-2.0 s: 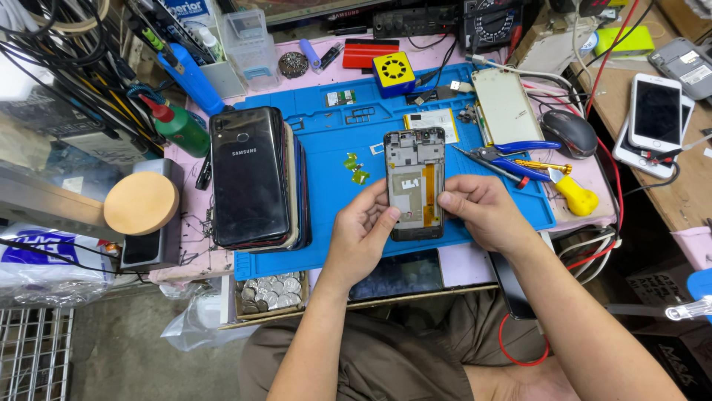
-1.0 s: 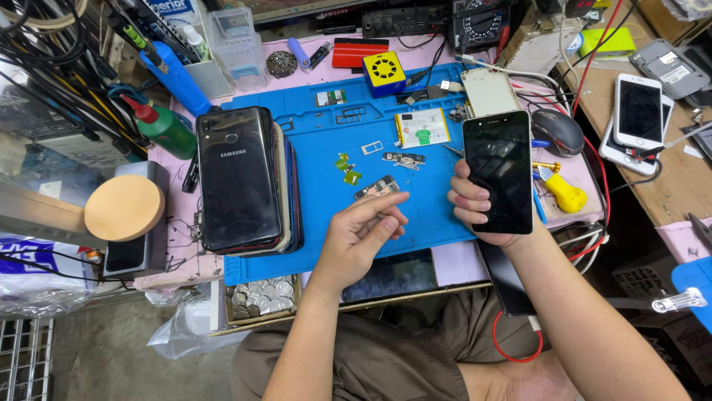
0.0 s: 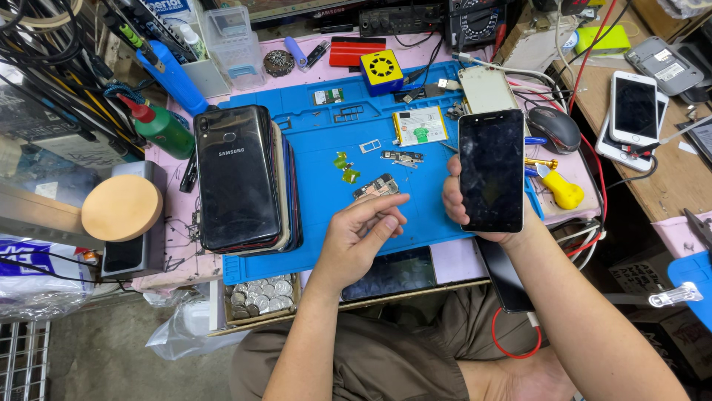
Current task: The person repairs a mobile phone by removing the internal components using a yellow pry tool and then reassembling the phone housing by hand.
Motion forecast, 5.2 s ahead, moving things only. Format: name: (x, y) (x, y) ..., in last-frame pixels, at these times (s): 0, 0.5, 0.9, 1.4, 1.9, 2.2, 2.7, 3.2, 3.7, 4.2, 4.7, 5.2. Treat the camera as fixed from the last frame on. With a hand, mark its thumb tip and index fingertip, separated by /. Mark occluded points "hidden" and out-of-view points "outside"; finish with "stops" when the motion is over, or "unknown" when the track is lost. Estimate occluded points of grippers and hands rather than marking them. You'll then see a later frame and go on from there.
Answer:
phone screen and midframe assembly: (491, 172) (493, 177) (477, 189) (441, 199) (427, 204) (415, 205) (406, 211) (405, 212) (404, 217) stops
left hand: (396, 220)/(407, 197) (396, 220)/(408, 198) (397, 220)/(407, 195) (405, 228)/(393, 171) (406, 233)/(381, 164) (406, 233)/(378, 164) (386, 215)/(363, 158) (383, 212)/(363, 160) (383, 213)/(367, 162) (384, 211)/(372, 165) (385, 211)/(371, 164) (395, 217)/(373, 164)
right hand: (484, 154)/(457, 170) (484, 162)/(456, 181) (459, 166)/(450, 186) (443, 174)/(431, 185) (437, 177)/(425, 180) (434, 180)/(423, 186) (434, 191)/(423, 191) (436, 187)/(420, 191) (436, 197)/(430, 199) (434, 201)/(431, 200) (433, 197)/(431, 199) (434, 196)/(421, 190)

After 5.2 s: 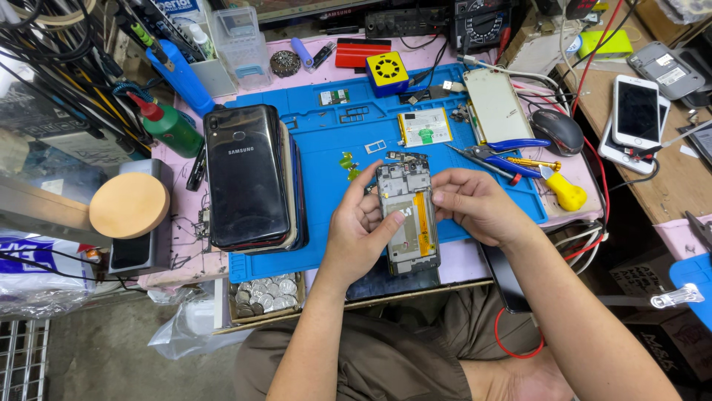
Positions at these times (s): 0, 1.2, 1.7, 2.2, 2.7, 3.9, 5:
phone screen and midframe assembly: (408, 217) (403, 216) (403, 218) (386, 206) (388, 205) (389, 219) (398, 228)
cream-gold phone back cover: (497, 107) (495, 104) (502, 91) (499, 98) (502, 168) (462, 207) (460, 212)
left hand: (401, 215)/(379, 163) (398, 216)/(372, 157) (402, 213)/(376, 163) (370, 194)/(334, 154) (372, 195)/(335, 156) (371, 204)/(349, 163) (385, 208)/(375, 183)
right hand: (439, 195)/(426, 189) (532, 114)/(539, 105) (531, 102)/(538, 98) (536, 101)/(541, 96) (538, 178)/(544, 174) (494, 207)/(490, 196) (487, 213)/(486, 198)

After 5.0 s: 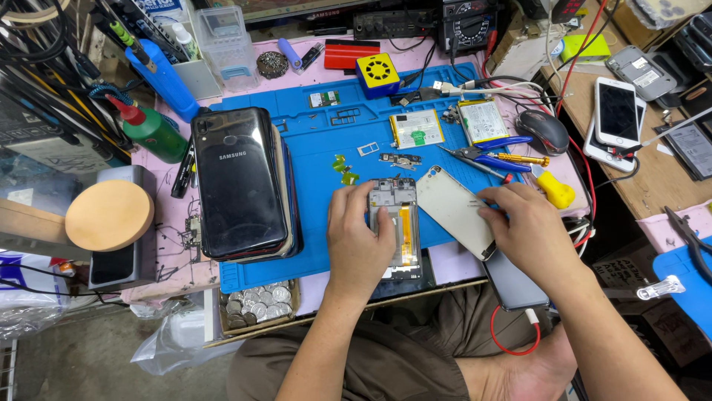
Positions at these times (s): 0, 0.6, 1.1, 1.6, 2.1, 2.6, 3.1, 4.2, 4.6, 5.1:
phone screen and midframe assembly: (396, 228) (396, 230) (391, 193) stops
cream-gold phone back cover: (457, 212) (470, 214) (452, 247) (444, 257) (440, 261) (441, 260) (435, 263) (444, 263) stops
left hand: (382, 209)/(372, 184) (383, 211)/(378, 187) (418, 277)/(400, 180) (411, 280)/(405, 195) (411, 277)/(411, 229) stops
right hand: (483, 211)/(481, 197) (507, 205)/(501, 197) (484, 231)/(477, 224) (470, 241)/(462, 231) (461, 255)/(454, 248) (470, 245)/(460, 241) (457, 255)/(457, 246) (440, 219)/(431, 216) (440, 230)/(426, 221) (457, 235)/(447, 223)

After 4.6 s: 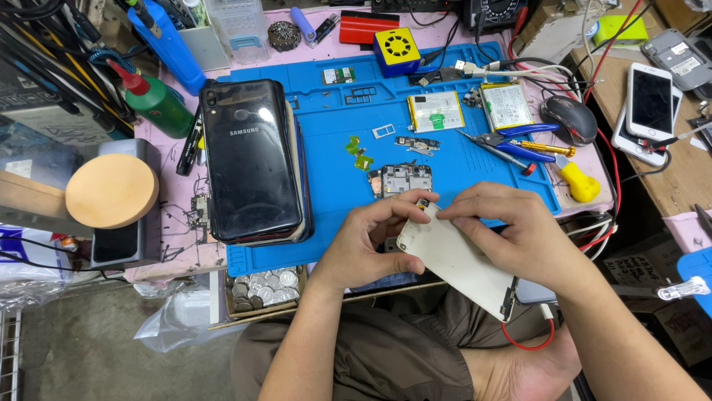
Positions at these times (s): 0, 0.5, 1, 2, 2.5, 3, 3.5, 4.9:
right hand: (458, 224)/(443, 214) (474, 230)/(465, 217) (467, 225)/(460, 208) (464, 236)/(456, 227) (458, 244)/(463, 233) (457, 249)/(456, 238) (460, 225)/(462, 213) (489, 257)/(485, 244)

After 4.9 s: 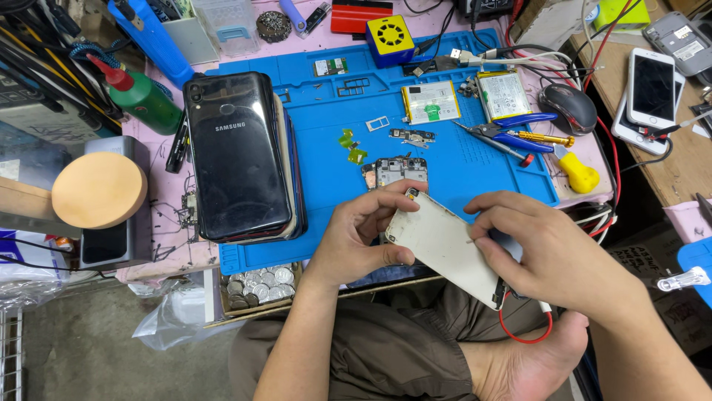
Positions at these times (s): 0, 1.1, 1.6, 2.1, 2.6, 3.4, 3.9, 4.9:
cream-gold phone back cover: (446, 247) (450, 244) (450, 249) (451, 249) (450, 250) (449, 245) (447, 251) (417, 289)
left hand: (411, 260)/(415, 208) (417, 261)/(418, 206) (418, 263)/(420, 208) (418, 264)/(420, 208) (419, 264)/(421, 209) (423, 263)/(424, 206) (404, 259)/(408, 190) (354, 268)/(384, 199)
right hand: (483, 250)/(480, 237) (446, 212)/(455, 194) (443, 212)/(445, 194) (442, 209)/(443, 201) (446, 207)/(445, 200) (439, 205)/(439, 191) (515, 203)/(497, 204) (444, 267)/(423, 262)

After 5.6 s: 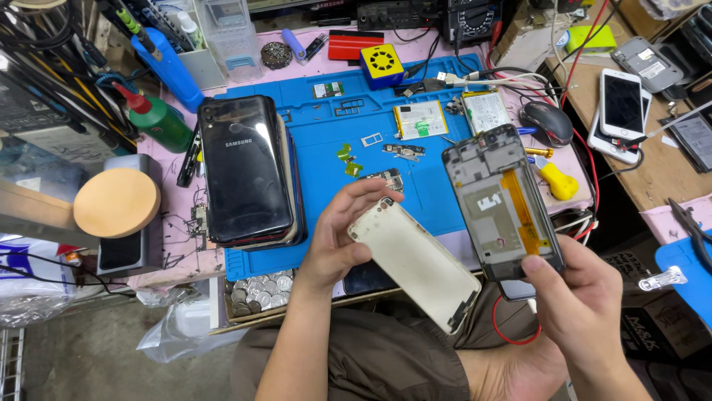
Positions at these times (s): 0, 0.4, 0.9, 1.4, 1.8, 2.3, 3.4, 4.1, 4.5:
phone screen and midframe assembly: (503, 203) (457, 242) (430, 246) (431, 244) (429, 239) (421, 239) (450, 247) (452, 223) (451, 244)
cream-gold phone back cover: (414, 263) (424, 255) (416, 256) (418, 256) (417, 256) (411, 254) (439, 254) (443, 233) (445, 256)
left hand: (366, 254)/(382, 181) (386, 251)/(393, 186) (388, 246)/(396, 189) (396, 242)/(397, 192) (395, 231)/(401, 205) (398, 236)/(392, 202) (391, 212)/(402, 194) (380, 216)/(388, 207) (404, 234)/(410, 227)
right hand: (532, 261)/(522, 243) (491, 285)/(496, 263) (460, 296)/(456, 252) (455, 290)/(449, 247) (453, 287)/(447, 245) (438, 298)/(436, 250) (457, 298)/(450, 255) (496, 265)/(485, 234) (482, 260)/(476, 227)

